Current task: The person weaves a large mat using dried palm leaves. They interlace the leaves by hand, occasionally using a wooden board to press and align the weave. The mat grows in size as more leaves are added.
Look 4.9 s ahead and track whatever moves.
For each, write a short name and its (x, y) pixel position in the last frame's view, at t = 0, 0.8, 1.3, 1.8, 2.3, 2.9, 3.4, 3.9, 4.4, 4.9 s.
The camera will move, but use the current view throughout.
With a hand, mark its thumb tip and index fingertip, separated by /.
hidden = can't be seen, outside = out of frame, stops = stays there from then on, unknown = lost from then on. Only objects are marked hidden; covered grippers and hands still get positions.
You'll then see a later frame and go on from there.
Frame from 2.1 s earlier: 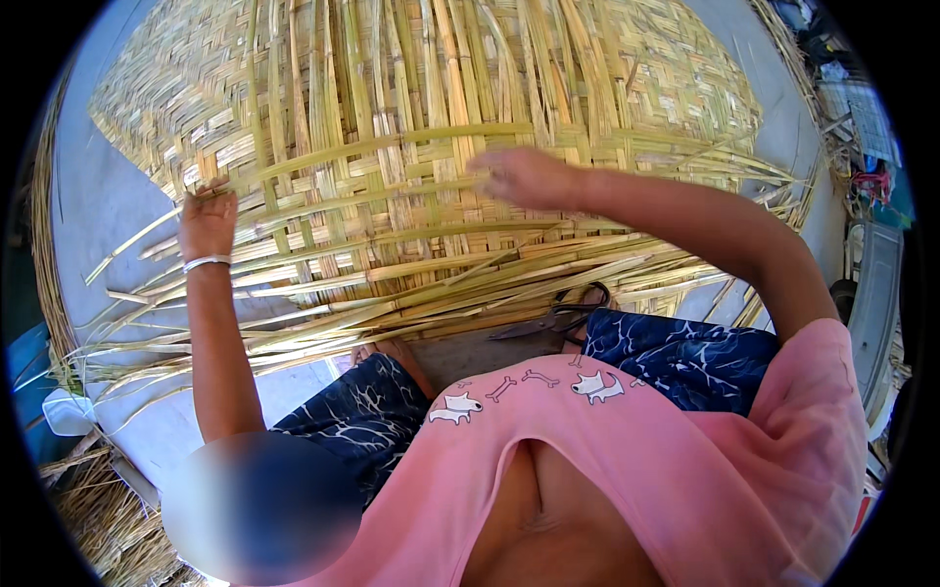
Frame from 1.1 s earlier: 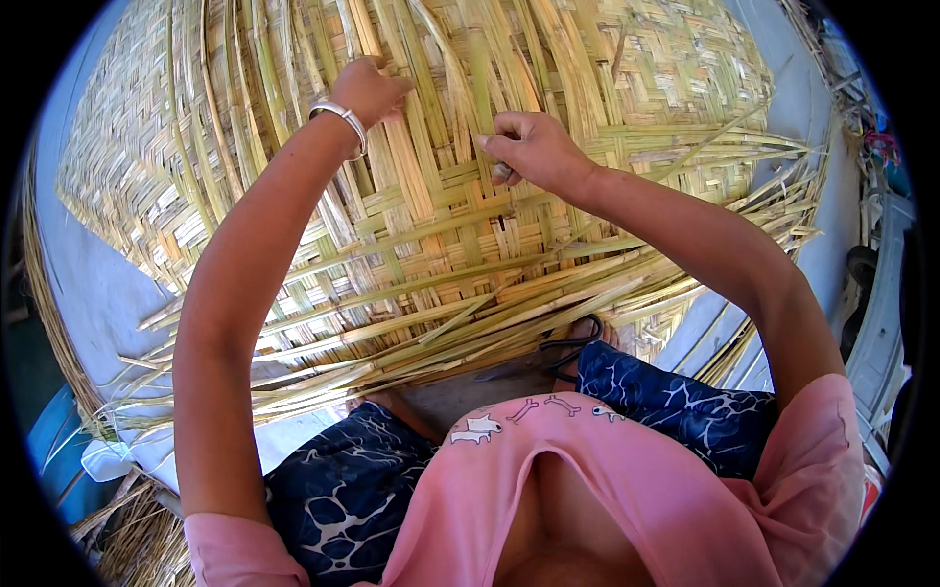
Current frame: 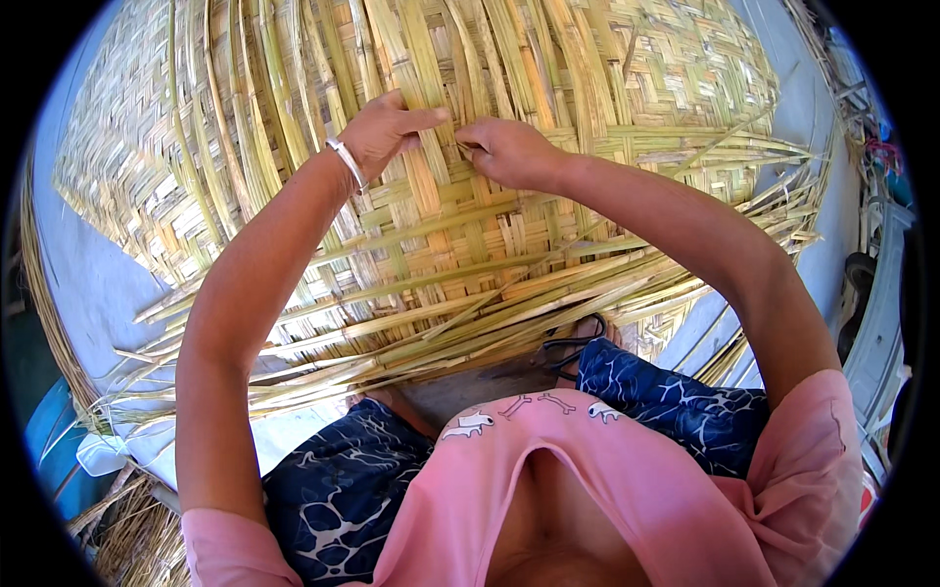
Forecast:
long yellow-green palm leaf strip: (473, 145) (479, 150) (450, 160) (389, 166) (414, 157) (416, 153) (405, 164) (382, 178) (338, 191) (343, 190)
left hand: (444, 110)/(438, 102) (370, 192)/(375, 180) (231, 265)/(229, 253) (252, 213)/(259, 203) (360, 132)/(348, 138) (370, 129)/(352, 136) (277, 164)/(278, 149) (236, 239)/(233, 230) (246, 191)/(253, 180) (302, 150)/(281, 156)
right hand: (475, 155)/(460, 139) (518, 158)/(495, 148) (520, 156)/(492, 146) (399, 171)/(415, 164) (411, 155)/(432, 157) (402, 149)/(425, 154) (412, 162)/(404, 154) (406, 176)/(391, 173) (318, 201)/(336, 194) (326, 193)/(346, 189)

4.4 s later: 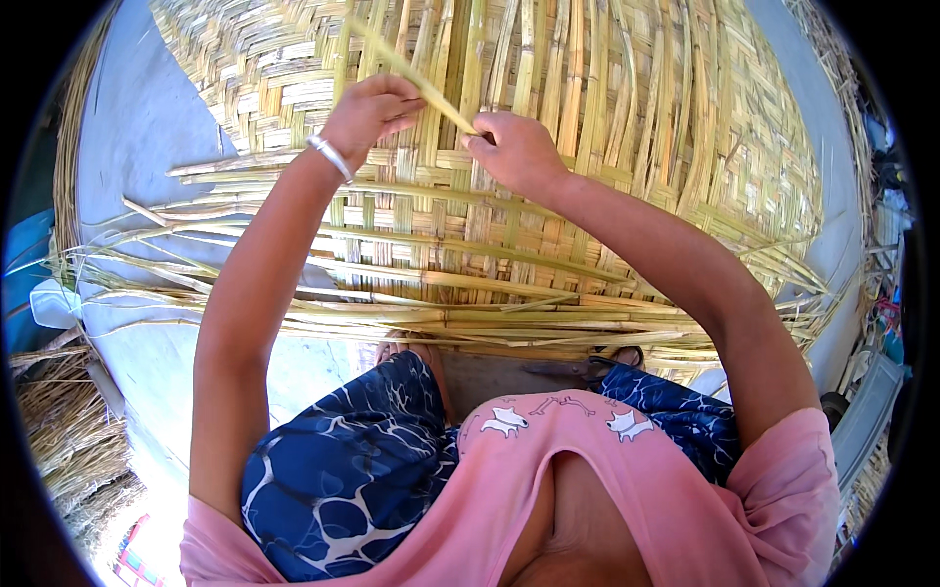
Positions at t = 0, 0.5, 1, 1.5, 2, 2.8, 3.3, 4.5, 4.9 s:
long yellow-green palm leaf strip: (491, 144) (498, 147) (493, 147) (486, 149) (470, 150) (444, 136) (446, 135) (486, 142) (552, 155)
left hand: (402, 95)/(412, 90) (465, 92)/(430, 87) (454, 91)/(455, 89) (391, 127)/(395, 120) (333, 141)/(334, 133) (383, 107)/(362, 95) (377, 109)/(376, 105) (392, 175)/(387, 155) (464, 255)/(467, 240)
right hand: (471, 142)/(484, 145) (485, 139)/(498, 147) (474, 139)/(482, 138) (473, 144)/(474, 141) (484, 162)/(478, 151) (396, 126)/(409, 128) (402, 122)/(411, 113) (552, 183)/(533, 170) (673, 297)/(667, 278)

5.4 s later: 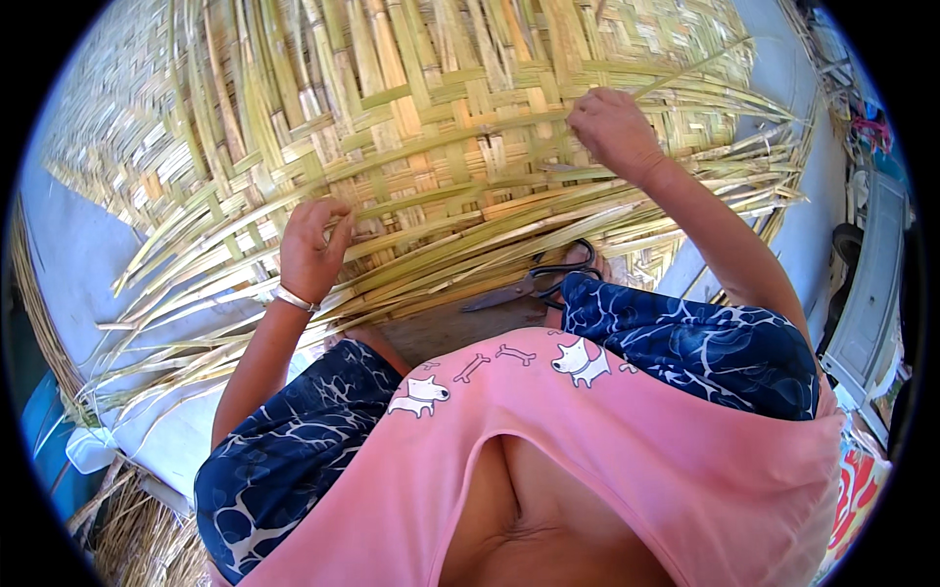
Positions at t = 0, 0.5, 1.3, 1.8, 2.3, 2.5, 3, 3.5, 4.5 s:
few long green palm leaf strips: (448, 138) (498, 126) (408, 173) (375, 174) (364, 158) (366, 150) (366, 160) outside (415, 17)
left hand: (346, 222)/(342, 212) (320, 215)/(342, 203) (258, 227)/(270, 220) (207, 233)/(217, 217) (169, 243)/(174, 229) (154, 248)/(159, 236) (133, 245)/(137, 235) (211, 97)/(222, 84) (273, 52)/(261, 65)
right hand: (580, 129)/(574, 118) (453, 202)/(449, 185) (533, 118)/(550, 121) (538, 142)/(562, 145) (549, 147)/(564, 154) (534, 140)/(538, 141) (550, 168)/(552, 181) outside (384, 32)/(392, 19)

